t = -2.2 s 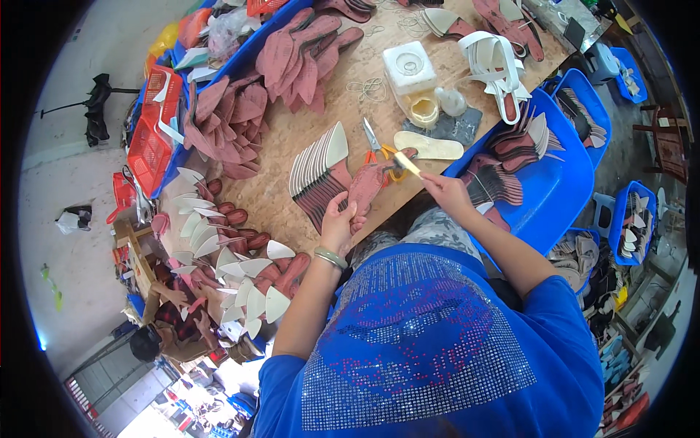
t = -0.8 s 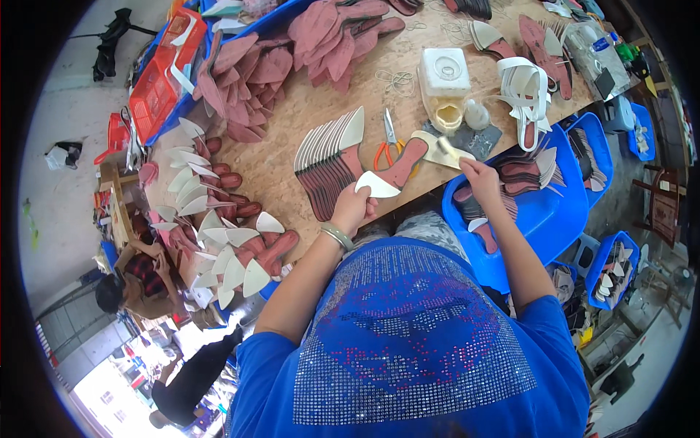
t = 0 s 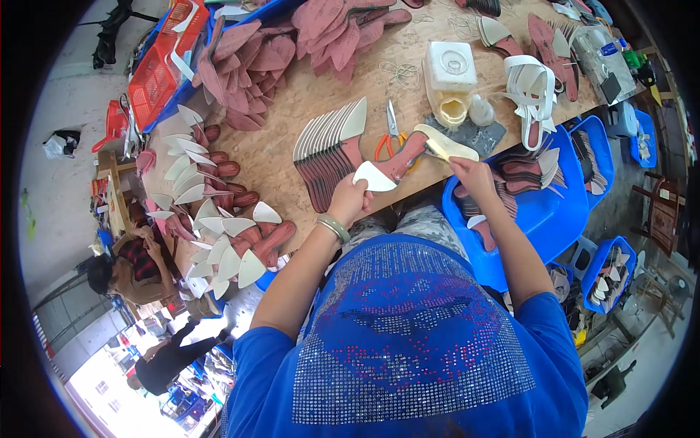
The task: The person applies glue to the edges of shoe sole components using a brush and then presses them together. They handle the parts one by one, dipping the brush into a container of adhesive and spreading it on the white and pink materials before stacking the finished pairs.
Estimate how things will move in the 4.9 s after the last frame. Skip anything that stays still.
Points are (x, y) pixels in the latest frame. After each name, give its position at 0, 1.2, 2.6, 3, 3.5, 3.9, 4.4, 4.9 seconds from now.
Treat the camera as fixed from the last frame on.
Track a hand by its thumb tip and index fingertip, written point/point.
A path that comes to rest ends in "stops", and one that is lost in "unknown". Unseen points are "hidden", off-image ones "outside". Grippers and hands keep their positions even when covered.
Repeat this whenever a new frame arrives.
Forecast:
glue brush: (441, 152) (408, 162) (323, 144) (359, 123) (444, 128) (410, 116) (469, 134) (467, 111)
pink insole with white toe: (392, 166) (396, 169) (311, 167) (166, 116) (204, 68) (208, 63) stops
left hand: (367, 182)/(371, 183) (371, 184)/(375, 185) (304, 204)/(305, 189) (187, 128)/(172, 118) (227, 80)/(213, 67) (321, 130)/(320, 122) (307, 130)/(307, 129) (265, 152)/(269, 150)
right hand: (454, 166)/(453, 165) (424, 173)/(422, 167) (346, 155)/(343, 144) (389, 143)/(386, 132) (464, 157)/(461, 145) (431, 139)/(429, 130) (485, 154)/(484, 148) (479, 120)/(479, 115)

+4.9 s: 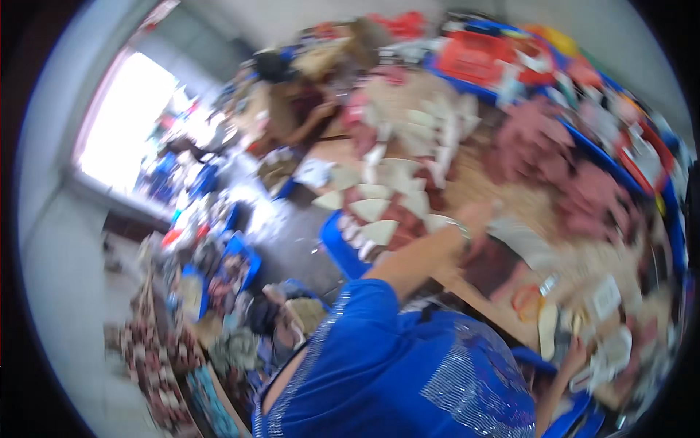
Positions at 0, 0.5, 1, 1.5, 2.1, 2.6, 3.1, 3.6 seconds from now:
glue brush: (576, 326) (583, 321) (580, 321) (583, 322) (575, 325) (567, 335) (560, 338) (535, 317)
pink insole with white toe: hidden hidden (496, 235) (493, 238) (527, 308) (525, 308) (522, 305) (519, 301)
left hand: (493, 209)/(493, 210) (503, 239)/(503, 230) (493, 241)/(490, 239) (484, 236)/(489, 235) (516, 305)/(516, 305) (514, 307)/(514, 308) (507, 302)/(509, 303) (505, 300)/(506, 303)
right hand: (575, 339)/(577, 336) (586, 327)/(588, 327) (581, 330)/(583, 330) (577, 334)/(579, 334) (573, 334)/(572, 335) (554, 349)/(558, 349) (552, 353)/(556, 351) (530, 337)/(532, 332)

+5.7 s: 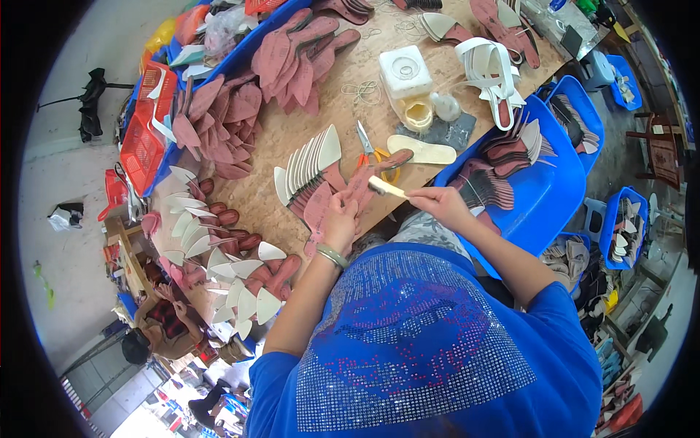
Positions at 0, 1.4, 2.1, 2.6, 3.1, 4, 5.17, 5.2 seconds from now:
glue brush: (390, 189) (407, 192) (404, 149) (368, 191) (413, 147) (343, 187) (379, 135) (379, 134)
pink insole with white toe: (364, 182) (379, 185) (380, 186) (382, 183) (384, 184) (330, 177) (183, 160) (176, 160)
left hand: (357, 201)/(352, 194) (356, 200)/(361, 206) (360, 203)/(363, 209) (364, 204)/(368, 209) (363, 202)/(367, 207) (316, 213)/(318, 201) (196, 182)/(187, 174) (184, 178)/(172, 169)
right hand: (415, 200)/(411, 195) (425, 200)/(424, 195) (417, 156)/(416, 154) (387, 195)/(385, 193) (428, 155)/(427, 151) (375, 189)/(366, 188) (404, 145)/(394, 139) (406, 145)/(397, 138)

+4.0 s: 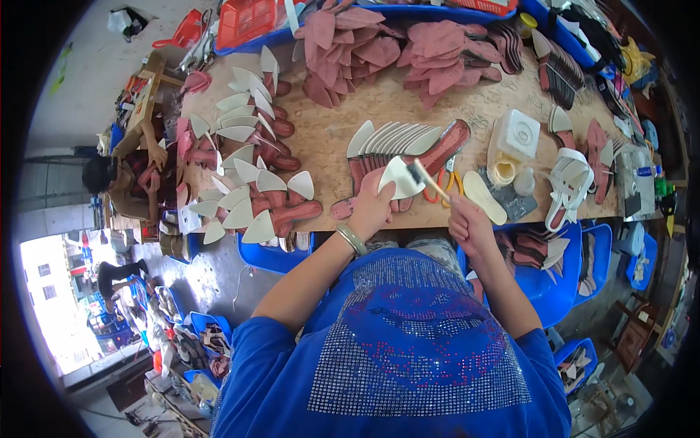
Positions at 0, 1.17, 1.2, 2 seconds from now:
glue brush: (430, 181) (484, 166) (485, 165) (497, 173)
pink insole with white toe: (422, 165) (308, 46) (303, 41) (320, 27)
pink insole with white toe: (357, 154) (357, 154) (357, 154) (364, 137)
left hand: (393, 184)/(395, 175) (307, 74)/(302, 60) (300, 61)/(294, 45) (370, 146)/(365, 142)
right hand: (455, 202)/(445, 195) (498, 188)/(492, 178) (500, 189)/(493, 179) (509, 202)/(502, 191)

